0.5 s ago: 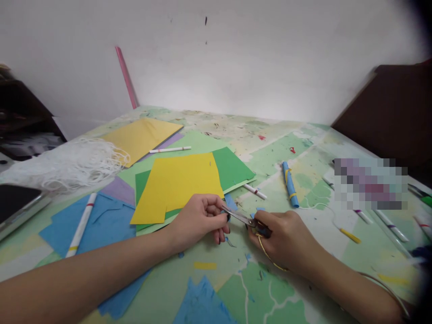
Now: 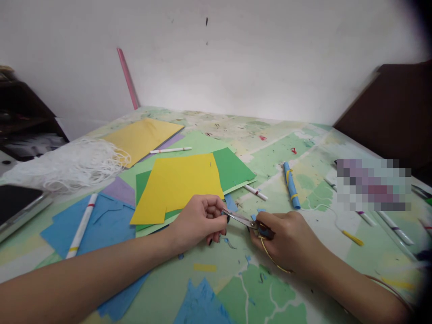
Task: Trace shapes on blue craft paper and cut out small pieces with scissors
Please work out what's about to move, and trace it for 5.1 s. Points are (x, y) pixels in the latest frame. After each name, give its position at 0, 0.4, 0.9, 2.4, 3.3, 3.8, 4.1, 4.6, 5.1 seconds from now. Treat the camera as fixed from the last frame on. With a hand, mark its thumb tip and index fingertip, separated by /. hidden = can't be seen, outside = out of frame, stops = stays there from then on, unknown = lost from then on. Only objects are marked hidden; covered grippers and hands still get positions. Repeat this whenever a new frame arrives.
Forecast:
scissors with dark handles: (251, 224) (252, 223) (257, 211) (252, 217) (253, 220) stops
small blue paper piece: (226, 213) (226, 213) (224, 207) (229, 198) (230, 205) (231, 206) (231, 207) (231, 206) (229, 200)
left hand: (229, 223)/(226, 218) (229, 220)/(226, 217) (233, 211)/(229, 212) (229, 201)/(224, 199) (232, 204)/(228, 205) (232, 206)/(227, 206) stops
right hand: (255, 230)/(264, 236) (252, 227)/(263, 233) (253, 217)/(268, 226) (249, 222)/(265, 231) (250, 228)/(261, 237) (248, 225)/(258, 235) (248, 225)/(260, 236) (251, 225)/(264, 237) (252, 226)/(265, 236)

